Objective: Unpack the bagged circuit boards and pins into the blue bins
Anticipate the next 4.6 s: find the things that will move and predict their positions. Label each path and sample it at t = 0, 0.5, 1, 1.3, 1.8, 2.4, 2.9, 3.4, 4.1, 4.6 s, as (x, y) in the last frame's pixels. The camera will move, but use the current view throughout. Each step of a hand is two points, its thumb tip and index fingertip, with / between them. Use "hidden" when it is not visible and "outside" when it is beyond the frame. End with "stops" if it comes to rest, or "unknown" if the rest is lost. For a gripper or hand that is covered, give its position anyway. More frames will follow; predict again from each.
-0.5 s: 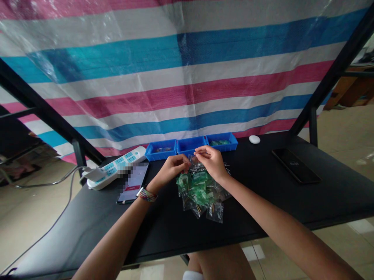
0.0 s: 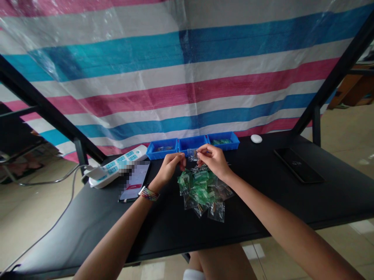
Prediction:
small clear bag of pins: (192, 156) (191, 158) (191, 153) (193, 156) (191, 154) (186, 153) (166, 149) stops
left hand: (185, 153)/(185, 167) (191, 158)/(192, 157) (187, 154)/(188, 152) (188, 156)/(191, 157) (181, 150)/(186, 154) (184, 153)/(183, 154) (163, 145)/(161, 143) (181, 152)/(184, 158) (189, 161)/(186, 164) (188, 161)/(188, 163)
right hand: (196, 154)/(198, 154) (199, 157)/(196, 158) (201, 149)/(199, 148) (196, 154)/(196, 154) (197, 153)/(198, 152) (198, 157)/(192, 154) (200, 168)/(197, 170) (198, 153)/(202, 155) (198, 151)/(199, 156) (195, 158)/(197, 161)

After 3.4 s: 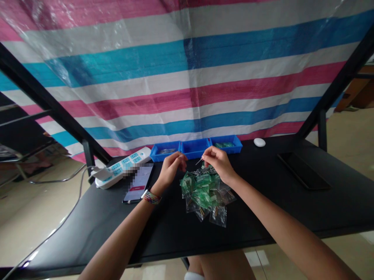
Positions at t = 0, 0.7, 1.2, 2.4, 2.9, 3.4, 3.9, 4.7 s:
thin metal pin: (199, 162) (195, 160) (194, 162) (195, 162) (202, 152) hidden hidden hidden
left hand: (184, 155)/(187, 161) (192, 163)/(189, 167) (191, 164)/(191, 165) (193, 165)/(189, 167) (195, 170)/(196, 170) (194, 176)/(199, 171) (192, 173)/(196, 170) (194, 167)/(196, 167)
right hand: (201, 156)/(205, 158) (200, 154)/(202, 159) (198, 161)/(200, 164) (198, 161)/(201, 160) (206, 153)/(208, 153) (209, 151)/(204, 150) (198, 166)/(197, 168) (198, 163)/(198, 166)

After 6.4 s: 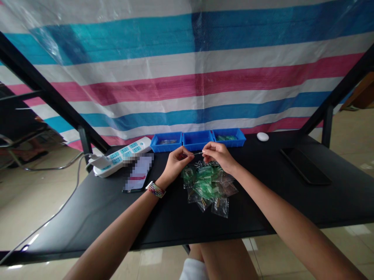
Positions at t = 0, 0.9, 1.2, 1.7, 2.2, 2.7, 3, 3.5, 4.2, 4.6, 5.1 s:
thin metal pin: (198, 153) (202, 143) hidden hidden hidden hidden hidden hidden hidden hidden hidden
thin metal pin: hidden hidden hidden hidden (196, 155) (194, 154) (195, 152) (197, 154) (203, 141) hidden hidden
left hand: (195, 156)/(190, 158) (195, 170)/(197, 167) (195, 169)/(197, 168) (196, 166)/(196, 167) (193, 157)/(190, 158) (191, 153)/(188, 161) (190, 155)/(188, 157) (194, 157)/(189, 158) (195, 165)/(198, 165) (193, 166)/(195, 166) (196, 157)/(196, 157)
right hand: (201, 152)/(204, 152) (210, 146)/(207, 147) (203, 160)/(199, 161) (201, 159)/(204, 164) (201, 156)/(200, 158) (200, 156)/(198, 155) (201, 154)/(199, 150) (200, 155)/(203, 153) (209, 145)/(207, 142) (211, 145)/(208, 144) (202, 153)/(200, 153)

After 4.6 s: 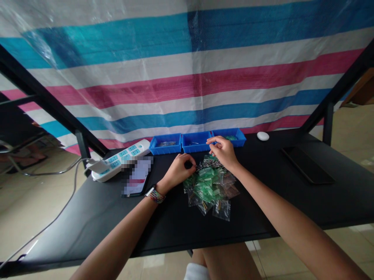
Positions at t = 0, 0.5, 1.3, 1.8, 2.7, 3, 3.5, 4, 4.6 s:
thin metal pin: hidden (196, 155) (195, 154) (196, 152) (199, 146) (202, 141) hidden hidden hidden
left hand: (193, 168)/(195, 167) (195, 158)/(196, 158) (188, 150)/(190, 162) (192, 154)/(190, 158) (192, 158)/(193, 155) (193, 167)/(197, 166) (192, 160)/(192, 161) (193, 157)/(191, 154) (191, 154)/(189, 163)
right hand: (210, 145)/(208, 145) (202, 154)/(199, 154) (200, 155)/(201, 153) (200, 154)/(200, 150) (204, 147)/(206, 147) (210, 141)/(207, 142) (203, 151)/(202, 152) (197, 158)/(200, 159) (199, 158)/(201, 157)

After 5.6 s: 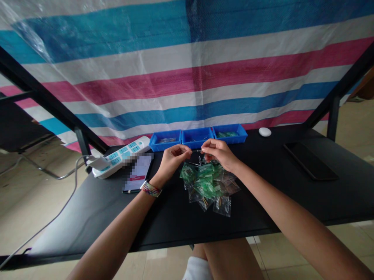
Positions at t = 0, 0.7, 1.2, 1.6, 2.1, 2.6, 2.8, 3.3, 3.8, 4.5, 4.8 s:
thin metal pin: (196, 151) (205, 140) hidden hidden hidden hidden hidden hidden hidden hidden hidden
thin metal pin: hidden hidden hidden (194, 155) (196, 151) (195, 152) (194, 154) (195, 152) (197, 150) (203, 142) (203, 137)
left hand: (193, 152)/(190, 154) (191, 166)/(195, 164) (190, 165)/(193, 164) (191, 156)/(192, 157) (193, 153)/(191, 153) (189, 148)/(190, 158) (189, 148)/(188, 159) (192, 150)/(192, 161) (193, 152)/(190, 154) (198, 160)/(195, 158) (201, 165)/(202, 159)
right hand: (201, 149)/(203, 149) (212, 141)/(209, 142) (207, 146)/(204, 148) (204, 148)/(202, 149) (197, 151)/(201, 155) (198, 154)/(202, 153) (198, 155)/(202, 153) (199, 155)/(201, 153) (203, 145)/(204, 147) (205, 142)/(208, 142) (210, 137)/(207, 138)

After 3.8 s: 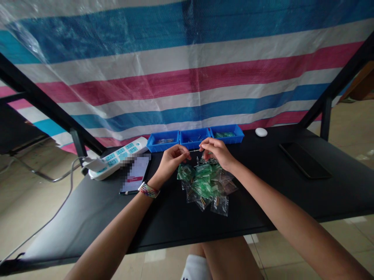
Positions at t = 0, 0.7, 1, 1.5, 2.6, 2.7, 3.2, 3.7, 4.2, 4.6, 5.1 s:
thin metal pin: (195, 150) (200, 142) (201, 138) hidden hidden hidden hidden hidden hidden hidden hidden
left hand: (191, 152)/(188, 154) (196, 160)/(193, 159) (200, 165)/(200, 159) (191, 164)/(194, 162) (192, 155)/(188, 153) (192, 155)/(188, 153) (187, 149)/(189, 160) (191, 153)/(188, 157) (189, 152)/(189, 153) (188, 150)/(188, 153) (191, 154)/(187, 152)
right hand: (201, 146)/(202, 147) (203, 143)/(205, 143) (208, 138)/(205, 138) (206, 142)/(204, 144) (196, 151)/(195, 155) (196, 152)/(196, 156) (197, 151)/(199, 150) (198, 146)/(199, 149) (197, 150)/(200, 150) (198, 152)/(200, 151) (202, 143)/(201, 146)

